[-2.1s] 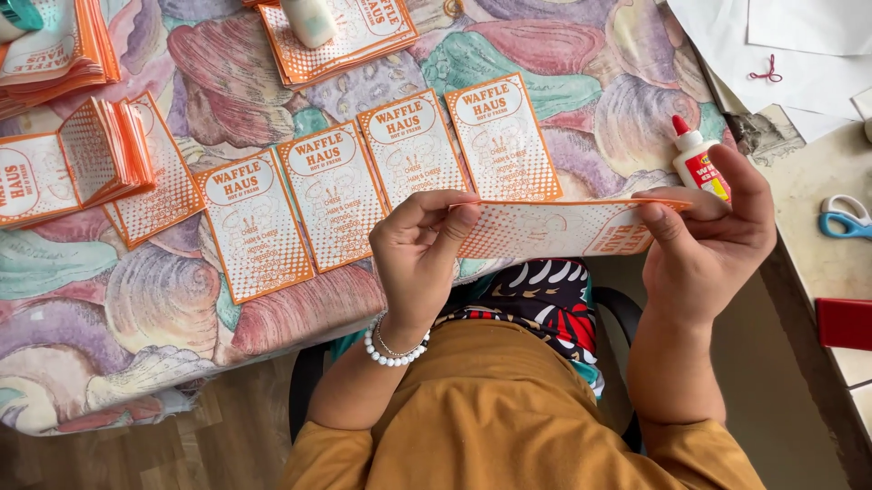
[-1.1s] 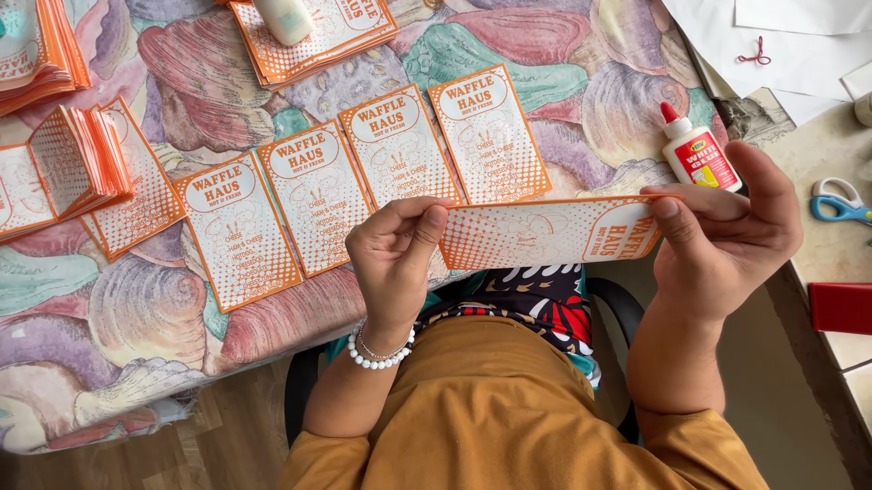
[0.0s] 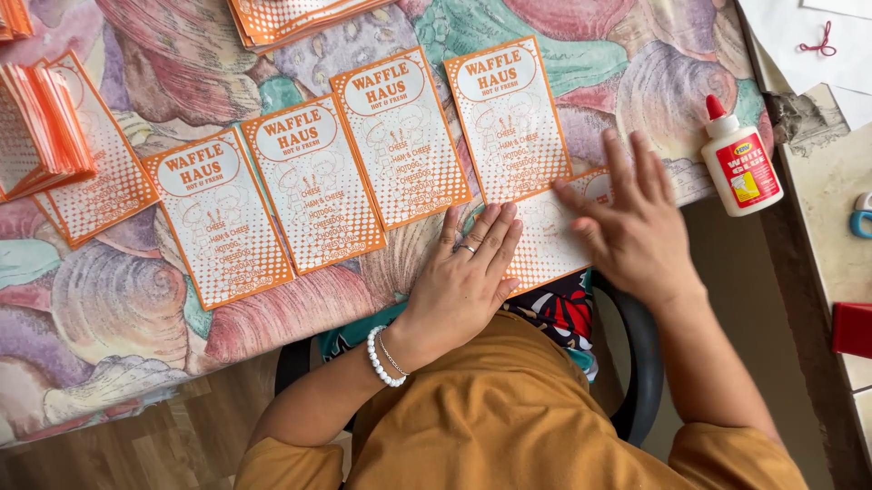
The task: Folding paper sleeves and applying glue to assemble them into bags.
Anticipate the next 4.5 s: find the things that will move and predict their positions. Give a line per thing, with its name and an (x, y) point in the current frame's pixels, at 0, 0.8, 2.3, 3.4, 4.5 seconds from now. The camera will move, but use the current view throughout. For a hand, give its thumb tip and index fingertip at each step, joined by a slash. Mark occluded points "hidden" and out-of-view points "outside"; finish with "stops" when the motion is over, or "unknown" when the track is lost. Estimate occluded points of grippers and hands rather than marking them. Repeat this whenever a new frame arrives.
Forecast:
orange and white Waffle Haus paper sleeve: (559, 231) (599, 244) (620, 89) stops
orange and white Waffle Haus paper sleeve: (508, 121) (508, 121) (565, 178) (571, 171) (539, 170)
left hand: (521, 280)/(523, 224) (556, 306)/(551, 256) (539, 279)/(532, 226) (597, 217)/(597, 228) (472, 278)/(503, 257)
right hand: (570, 226)/(552, 184) (595, 273)/(640, 230) (564, 244)/(560, 232) (646, 218)/(620, 224) (733, 203)/(756, 150)

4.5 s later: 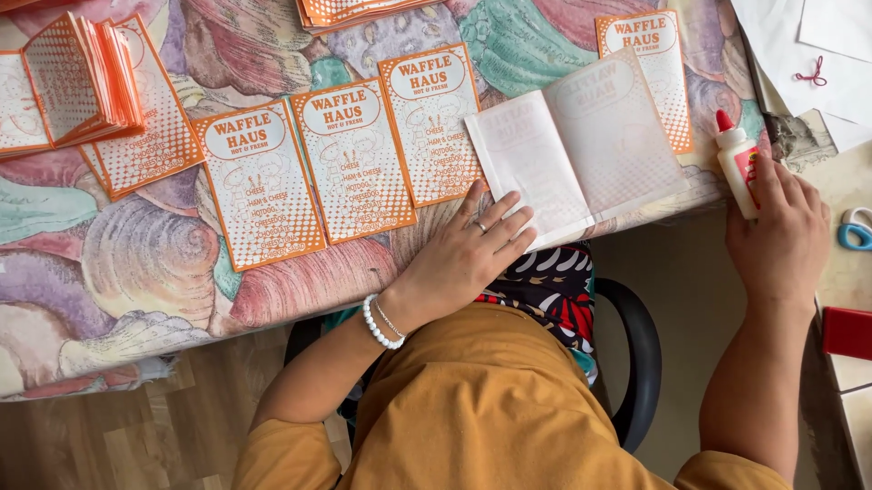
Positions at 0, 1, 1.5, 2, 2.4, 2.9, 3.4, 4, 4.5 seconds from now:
orange and white Waffle Haus paper sleeve: (572, 152) (575, 146) (565, 144) stops
white glue bottle with red cap: (743, 169) (743, 222) (609, 234) (587, 238) (590, 236) (634, 221) (643, 214) (634, 222) (675, 210)
left hand: (503, 249)/(532, 231) (496, 261)/(516, 234) (496, 257)/(514, 232) (500, 258)/(515, 238) stops
right hand: (739, 203)/(763, 153) (769, 231)/(793, 228) (572, 238)/(616, 212) (566, 230)/(597, 214) (566, 228)/(597, 217) (608, 215)/(652, 235) (623, 206)/(657, 237) (617, 208)/(656, 226) (656, 196)/(684, 212)

